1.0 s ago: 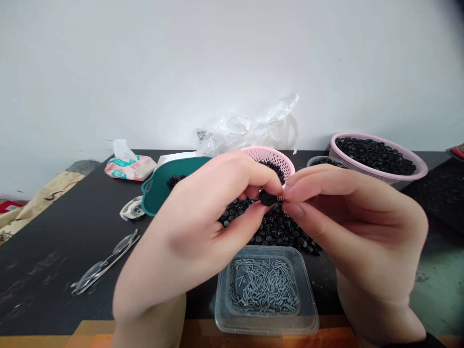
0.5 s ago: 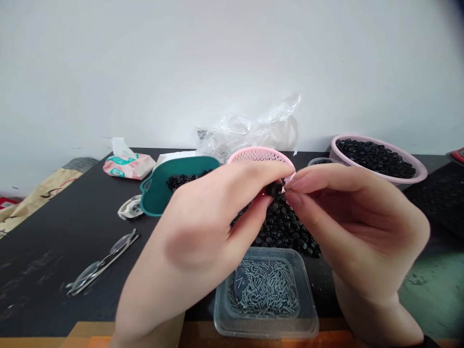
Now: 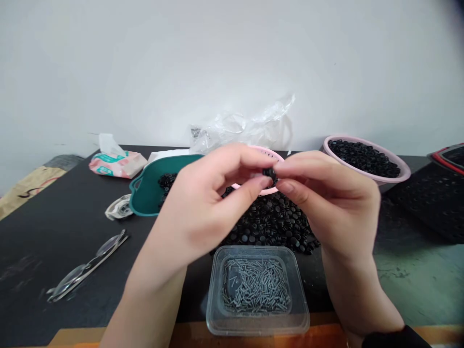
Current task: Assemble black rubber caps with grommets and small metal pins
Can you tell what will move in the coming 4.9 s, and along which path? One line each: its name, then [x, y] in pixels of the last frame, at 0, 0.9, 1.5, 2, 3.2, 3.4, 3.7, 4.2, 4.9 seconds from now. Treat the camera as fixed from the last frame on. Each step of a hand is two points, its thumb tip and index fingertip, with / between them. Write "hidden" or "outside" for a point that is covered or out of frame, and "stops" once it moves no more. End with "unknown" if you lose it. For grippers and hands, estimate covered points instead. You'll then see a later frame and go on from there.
black cap piece: [270, 175] [261, 160] [264, 165] [260, 163] [280, 203] [279, 202] [277, 190] [288, 193] [298, 209]
black round grommet: hidden hidden hidden [267, 163] [295, 198] [293, 198] [287, 187] [300, 195] [306, 208]
left hand: [269, 175]/[279, 167] [259, 162]/[268, 156] [264, 165]/[269, 158] [265, 170]/[271, 160] [267, 206]/[290, 203] [266, 205]/[291, 199] [272, 199]/[298, 189] [280, 199]/[300, 186] [285, 205]/[310, 201]
right hand: [279, 182]/[279, 164] [252, 186]/[254, 187] [253, 179]/[253, 178] [267, 166]/[258, 159] [303, 198]/[283, 188] [299, 197]/[289, 187] [290, 185]/[278, 179] [303, 191]/[282, 161] [316, 219]/[298, 174]

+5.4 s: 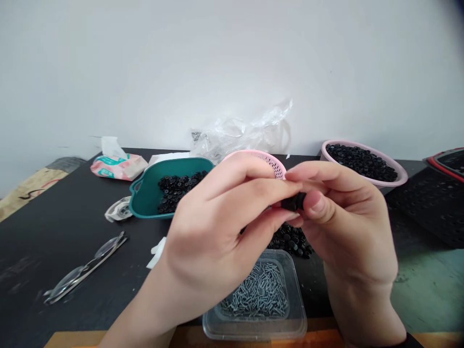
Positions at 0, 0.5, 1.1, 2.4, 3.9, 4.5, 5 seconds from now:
black cap piece: [291, 203] [268, 180] hidden hidden hidden hidden hidden
black round grommet: [300, 201] [272, 181] hidden hidden hidden hidden hidden
black cap piece: hidden hidden hidden [233, 178] [249, 170] [254, 175] [257, 176]
left hand: [284, 199]/[311, 201] [307, 185]/[293, 168] [220, 176]/[213, 183] [230, 181]/[233, 177] [253, 174]/[261, 171] [256, 175]/[262, 172] [257, 180]/[266, 175]
right hand: [300, 196]/[295, 174] [267, 179]/[278, 164] [243, 208]/[233, 204] [227, 265]/[231, 277] [262, 160]/[252, 176] [249, 192]/[253, 192] [249, 192]/[252, 194]

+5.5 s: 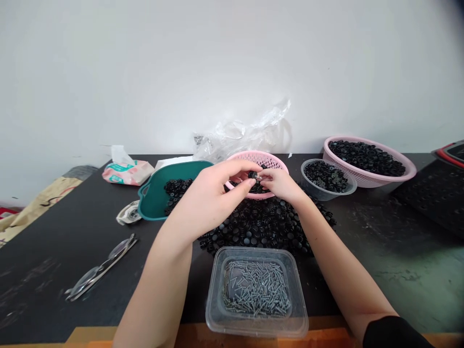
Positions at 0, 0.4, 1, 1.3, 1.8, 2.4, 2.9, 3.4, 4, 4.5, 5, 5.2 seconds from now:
black cap piece: [252, 175] [246, 170] [261, 187] [261, 190] [265, 202] [265, 199] [266, 196] [268, 192] [275, 191] [275, 195] [275, 198] [269, 184]
small metal pin: hidden [253, 171] [271, 188] [272, 190] [277, 199] hidden hidden hidden hidden hidden hidden hidden
black round grommet: hidden [263, 171] [281, 182] [283, 189] [284, 199] [278, 196] [274, 193] [277, 195] [286, 193] [279, 195] [279, 198] [275, 186]
left hand: [253, 181]/[268, 174] [250, 176]/[261, 162] [263, 193]/[271, 186] [269, 200]/[276, 190] [268, 204]/[278, 202] [266, 205]/[280, 192] [262, 203]/[278, 191] [264, 198]/[283, 179] [262, 191]/[280, 177] [266, 192]/[279, 187] [264, 196]/[285, 193] [288, 224]/[288, 167]
right hand: [257, 182]/[254, 181] [260, 176]/[256, 169] [287, 188]/[283, 171] [283, 203]/[287, 173] [287, 211]/[288, 187] [282, 207]/[287, 188] [276, 204]/[284, 186] [276, 202]/[293, 187] [290, 196]/[299, 186] [281, 200]/[287, 192] [275, 201]/[259, 209] [267, 196]/[259, 210]

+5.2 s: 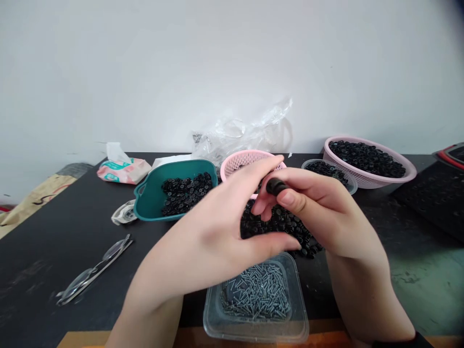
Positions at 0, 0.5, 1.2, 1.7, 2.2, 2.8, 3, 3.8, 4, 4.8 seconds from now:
black cap piece: hidden hidden hidden hidden hidden [274, 200] [280, 203] [283, 208] [288, 203] [286, 199]
left hand: [293, 228]/[294, 168] [302, 200]/[298, 182] [217, 201]/[211, 197] [245, 210]/[243, 205] [249, 194]/[263, 190] [263, 205]/[282, 198] [272, 210]/[286, 197] [284, 212]/[294, 209] [279, 213]/[278, 222] [295, 209]/[284, 210]
right hand: [271, 199]/[263, 214] [266, 195]/[250, 208] [238, 310]/[236, 305] [240, 306]/[247, 313] [235, 262]/[245, 273] [276, 211]/[272, 185] [279, 221]/[285, 188] [295, 204]/[285, 206] [288, 189]/[299, 227] [292, 188]/[292, 227]

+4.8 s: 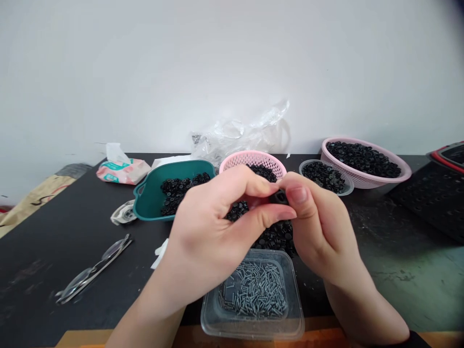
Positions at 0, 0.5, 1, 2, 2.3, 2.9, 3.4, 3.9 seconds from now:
left hand: [288, 206]/[277, 208] [279, 211]/[289, 201] [278, 200]/[289, 190] [205, 203]/[200, 200] [206, 202]/[200, 200] [209, 192]/[199, 195] [283, 307]/[281, 313] [281, 304]/[280, 305]
right hand: [285, 186]/[286, 224] [294, 182]/[285, 221] [279, 187]/[264, 198] [256, 193]/[260, 191] [256, 194]/[259, 192] [254, 192]/[257, 192] [258, 186]/[257, 187] [253, 188]/[255, 190]

